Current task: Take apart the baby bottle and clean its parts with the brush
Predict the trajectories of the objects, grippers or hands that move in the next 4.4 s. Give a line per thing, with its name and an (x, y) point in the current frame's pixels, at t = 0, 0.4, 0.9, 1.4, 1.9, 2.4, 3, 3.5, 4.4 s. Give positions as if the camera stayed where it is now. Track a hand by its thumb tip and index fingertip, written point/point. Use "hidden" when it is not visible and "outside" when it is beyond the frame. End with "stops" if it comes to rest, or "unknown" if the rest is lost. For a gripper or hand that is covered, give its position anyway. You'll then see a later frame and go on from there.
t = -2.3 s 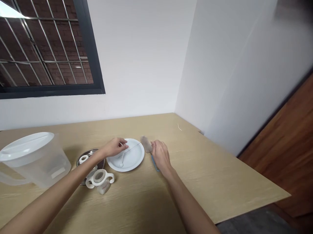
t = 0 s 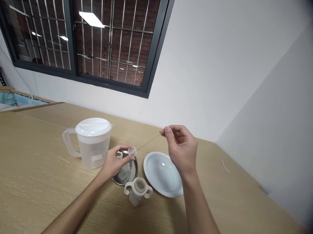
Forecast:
thin wire straw brush: (149, 141) (153, 142) (152, 142) (152, 143) (153, 143) (152, 144) (154, 143) (149, 144) (137, 146)
right hand: (167, 128)/(166, 130) (171, 128)/(171, 130) (173, 128)/(172, 130) (170, 129)/(170, 131) (173, 128)/(173, 130) (170, 129)/(170, 130) (172, 128)/(172, 130) (163, 131)/(163, 132) (142, 137)/(140, 138)

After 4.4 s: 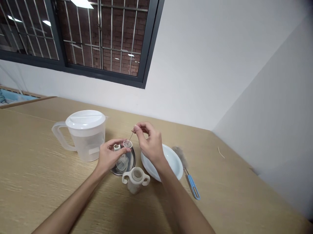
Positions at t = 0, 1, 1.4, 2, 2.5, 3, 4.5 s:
clear nipple with weighted straw: (128, 145) (128, 149) (129, 153) (131, 153) (132, 153) (132, 151) (130, 147)
thin wire straw brush: (131, 136) (135, 138) (149, 136) (150, 137) (149, 138) (149, 139) (132, 140)
left hand: (130, 148)/(126, 140) (131, 152)/(128, 145) (131, 156)/(129, 148) (133, 158)/(131, 148) (133, 157)/(132, 147) (134, 156)/(132, 145) (133, 150)/(129, 143)
right hand: (136, 127)/(135, 129) (140, 125)/(139, 127) (164, 114)/(163, 116) (166, 115)/(165, 117) (163, 117)/(161, 118) (161, 122)/(159, 121) (136, 129)/(133, 131)

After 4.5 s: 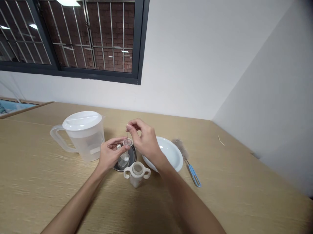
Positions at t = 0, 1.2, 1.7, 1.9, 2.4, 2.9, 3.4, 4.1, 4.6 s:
clear nipple with weighted straw: (128, 144) (127, 145) (129, 148) (130, 148) (129, 146) (127, 144) (122, 141) (126, 144) (127, 144)
thin wire straw brush: (128, 136) (130, 134) (137, 131) (140, 131) (134, 132) (126, 136) (123, 139) (131, 133) (133, 132)
left hand: (131, 146)/(127, 139) (129, 150)/(126, 141) (131, 151)/(128, 143) (131, 152)/(129, 143) (131, 150)/(128, 142) (129, 147)/(126, 139) (124, 143)/(120, 135) (129, 147)/(125, 140) (129, 148)/(126, 140)
right hand: (131, 125)/(128, 127) (135, 121)/(133, 124) (148, 112)/(147, 113) (153, 111)/(150, 112) (143, 116)/(142, 117) (129, 125)/(127, 127) (124, 132)/(123, 135) (137, 122)/(134, 126) (140, 120)/(138, 123)

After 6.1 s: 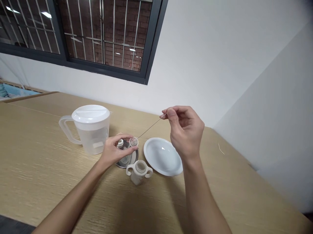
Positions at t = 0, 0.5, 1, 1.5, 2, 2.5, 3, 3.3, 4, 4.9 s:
clear nipple with weighted straw: (134, 143) (132, 141) (130, 138) (133, 141) (133, 142) (134, 142) (134, 144) (135, 143) (129, 136) (128, 140)
thin wire straw brush: (149, 128) (138, 132) (131, 135) (138, 133) (141, 132) (141, 133) (147, 132) (141, 133) (130, 134) (161, 123)
left hand: (136, 148)/(133, 138) (134, 145)/(130, 136) (133, 142)/(129, 133) (134, 145)/(132, 136) (135, 146)/(133, 137) (135, 147)/(133, 138) (136, 149)/(134, 139) (138, 148)/(135, 138) (132, 139)/(127, 132) (130, 143)/(127, 136)
right hand: (169, 110)/(168, 112) (147, 122)/(144, 123) (135, 128)/(132, 131) (146, 123)/(142, 124) (150, 121)/(147, 121) (155, 120)/(152, 120) (163, 118)/(161, 117) (150, 121)/(147, 122) (134, 129)/(130, 133) (199, 105)/(194, 107)

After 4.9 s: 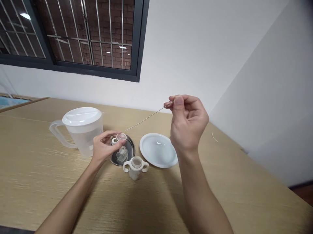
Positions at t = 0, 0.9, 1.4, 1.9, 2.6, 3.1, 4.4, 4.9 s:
clear nipple with weighted straw: (121, 138) (118, 141) (116, 142) (122, 143) stops
bottle brush with blue handle: (183, 157) (183, 157) (183, 157) (183, 157) (183, 157) (183, 157) (186, 156) (195, 133)
left hand: (124, 141)/(120, 134) (122, 135)/(119, 137) (122, 137)/(117, 140) (122, 137)/(120, 137) (118, 134)/(116, 146) (120, 136)/(118, 146) (130, 179)/(136, 149) (132, 184)/(139, 157)
right hand: (178, 97)/(175, 100) (200, 94)/(195, 96) (197, 95)/(192, 97) (192, 95)/(189, 98) (186, 98)/(183, 100) (179, 132)/(179, 134) (189, 163)/(192, 163) (195, 139)/(196, 140)

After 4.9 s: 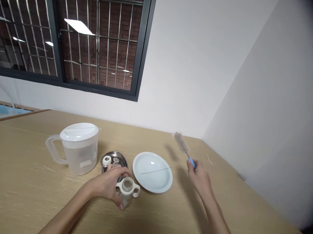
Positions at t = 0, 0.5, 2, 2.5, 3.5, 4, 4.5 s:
baby bottle with white handles: (127, 191) (126, 175) (117, 156) (116, 157) (119, 160) stops
bottle brush with blue handle: (187, 155) hidden (153, 168) (153, 167) (152, 174) (152, 172) (148, 173)
left hand: (120, 212)/(131, 179) (123, 187)/(124, 167) (114, 162)/(116, 148) (117, 163)/(115, 147) (115, 163)/(120, 153) (112, 165)/(121, 154) (115, 165)/(121, 152)

